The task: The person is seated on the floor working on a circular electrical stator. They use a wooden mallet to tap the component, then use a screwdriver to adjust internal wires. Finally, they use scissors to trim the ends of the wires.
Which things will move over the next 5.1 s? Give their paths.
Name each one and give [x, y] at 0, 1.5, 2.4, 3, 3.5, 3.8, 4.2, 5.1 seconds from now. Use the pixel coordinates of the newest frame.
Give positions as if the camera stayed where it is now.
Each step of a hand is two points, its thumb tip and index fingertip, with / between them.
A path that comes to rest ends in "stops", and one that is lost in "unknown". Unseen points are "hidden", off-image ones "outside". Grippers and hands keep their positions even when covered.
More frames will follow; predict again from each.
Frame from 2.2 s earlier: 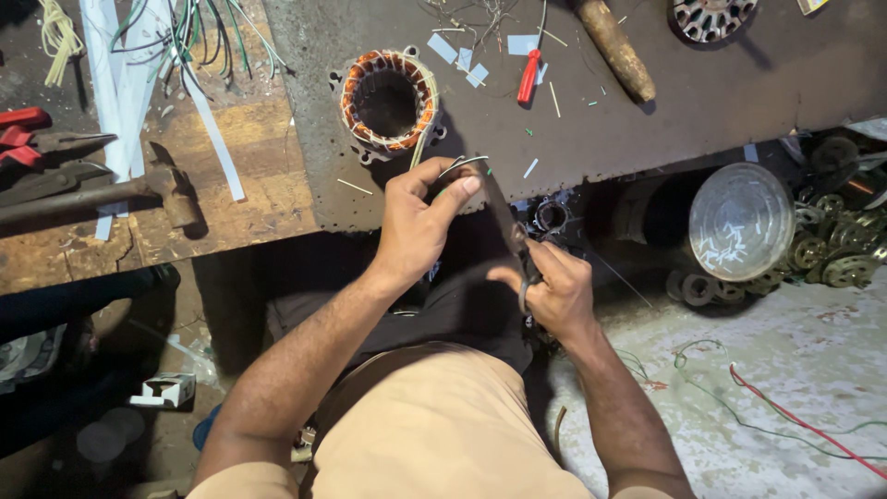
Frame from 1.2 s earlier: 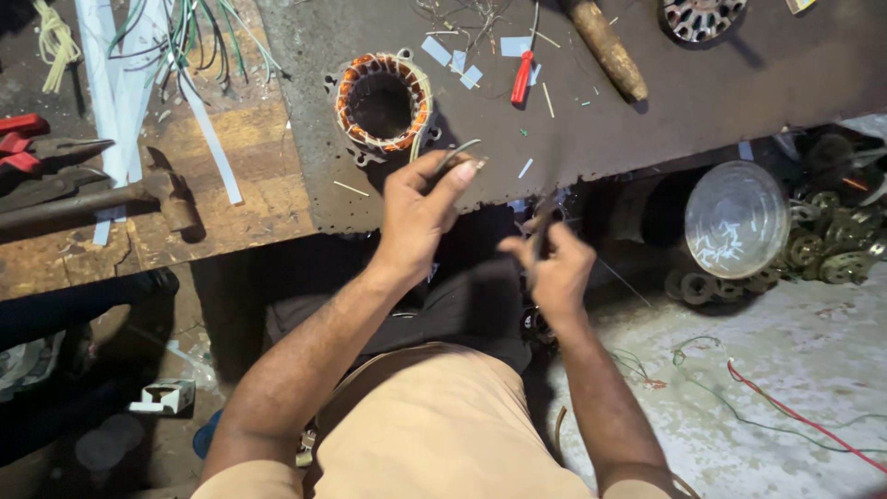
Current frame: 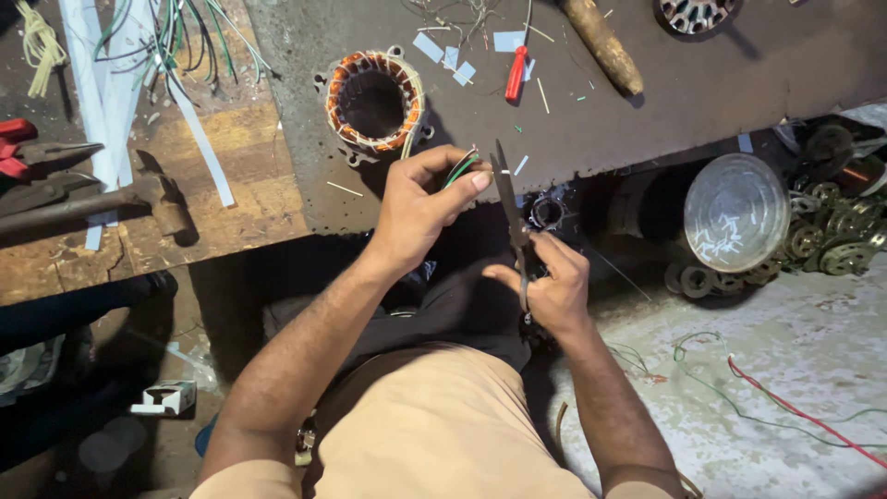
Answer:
large metal scissors: [517, 231] [507, 232] [504, 241] [515, 232] [520, 224] [602, 187] [586, 128] [568, 108]
left hand: [480, 177]/[486, 171] [464, 162]/[466, 159] [474, 165]/[469, 153] [486, 175]/[489, 163] [487, 174]/[485, 166] [475, 168]/[478, 162] [534, 319]/[540, 308] [456, 173]/[457, 162]
right hand: [482, 270]/[515, 233] [475, 277]/[515, 229] [475, 286]/[507, 244] [482, 271]/[521, 229] [491, 267]/[523, 224] [538, 223]/[572, 211] [560, 174]/[601, 144] [621, 165]/[620, 167]

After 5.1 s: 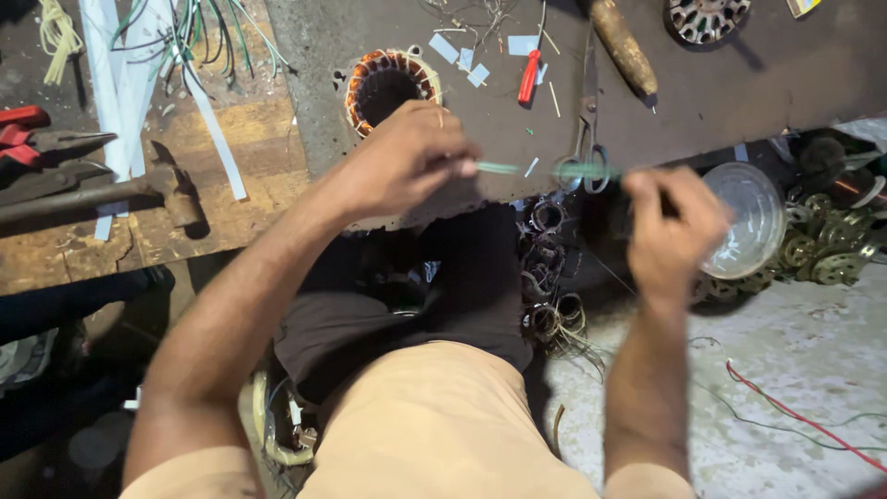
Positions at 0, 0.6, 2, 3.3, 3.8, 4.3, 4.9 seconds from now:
copper-wound stator with corner lugs: [392, 93] [392, 93] [392, 93] [389, 95] [483, 16] hidden hidden
left hand: [468, 171]/[469, 161] [472, 178]/[470, 151] [465, 131]/[476, 52] [409, 159]/[400, 124] outside unknown
right hand: [630, 169]/[629, 171] [493, 153]/[496, 146] [467, 154]/[477, 127] [594, 120]/[580, 146] [500, 172]/[495, 191] [546, 282]/[547, 280] [493, 273]/[495, 277]

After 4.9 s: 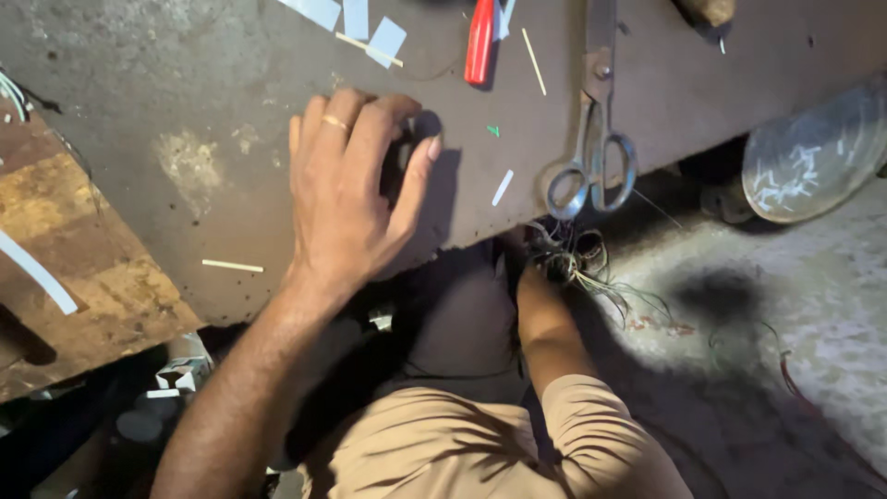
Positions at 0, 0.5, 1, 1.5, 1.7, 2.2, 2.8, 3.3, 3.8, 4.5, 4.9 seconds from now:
large metal scissors: [599, 83] [599, 83] [599, 83] [599, 83] [599, 83] [599, 83] [655, 133] [618, 266] outside [512, 429] [499, 401]
copper-wound stator with brown core: hidden hidden [593, 243] [291, 424] [173, 265] [200, 203] [201, 226] stops
left hand: [432, 144]/[409, 113] [429, 137]/[415, 109] [416, 104]/[396, 77] outside/[96, 414] [267, 396]/[104, 234] [284, 300]/[209, 265] outside [432, 454]/[444, 407] outside/[442, 498] [426, 406]/[430, 373] [419, 369]/[424, 343]
right hand: [498, 219]/[502, 220] [502, 191]/[506, 193] [617, 245]/[610, 270] unknown

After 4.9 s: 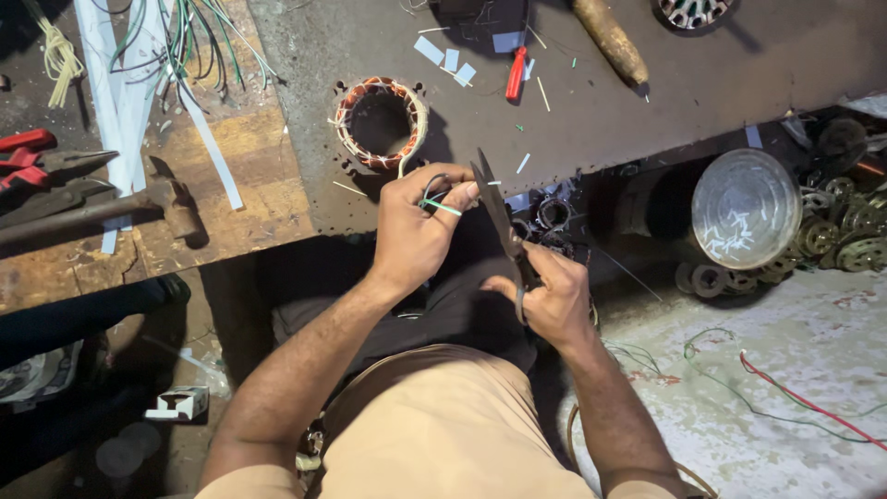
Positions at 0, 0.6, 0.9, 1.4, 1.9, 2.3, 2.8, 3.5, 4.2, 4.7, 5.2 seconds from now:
large metal scissors: [510, 243] [504, 237] [507, 230] [543, 225] [540, 256] [550, 245] [554, 240] [547, 232] [592, 206] [571, 201] [545, 227]
left hand: [474, 187]/[475, 180] [464, 181]/[471, 180] [460, 179]/[469, 181] [475, 182]/[481, 178] [494, 185]/[496, 164] [512, 194]/[520, 161] [521, 181]/[527, 172] [505, 168]/[514, 158] [353, 285]/[370, 252] [419, 119]/[441, 100] [505, 178]/[519, 153]
right hand: [483, 286]/[513, 242] [477, 282]/[510, 234] [482, 269]/[514, 230] [513, 228]/[529, 216] [499, 304]/[535, 259] [504, 291]/[542, 255] [515, 283]/[553, 247] [520, 250]/[549, 235] [545, 239]/[556, 230] [527, 238]/[541, 225] [514, 263]/[548, 225]

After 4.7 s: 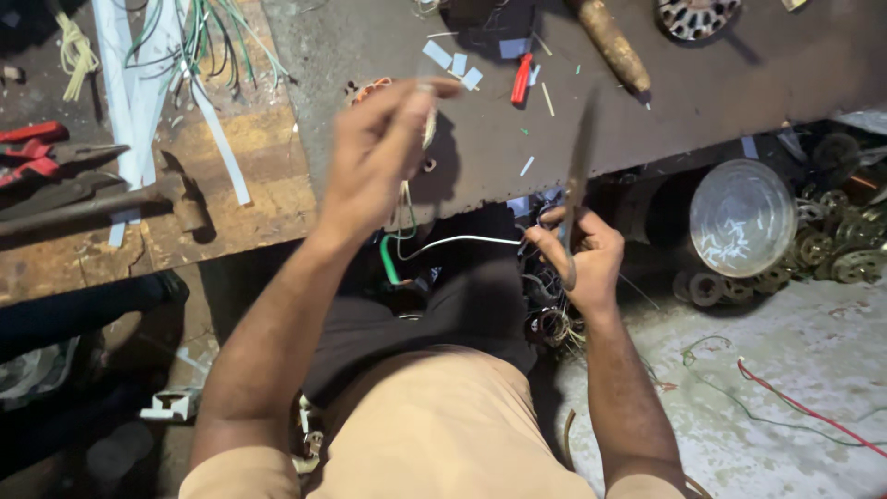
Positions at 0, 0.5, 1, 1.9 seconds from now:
large metal scissors: [575, 194] [547, 219] [540, 224] [596, 156]
left hand: [428, 106]/[450, 88] [512, 167]/[526, 142] [510, 163]/[516, 149] [522, 273]/[527, 265]
right hand: [530, 232]/[544, 219] [516, 255]/[551, 217] [507, 261]/[539, 226] [549, 196]/[577, 177]

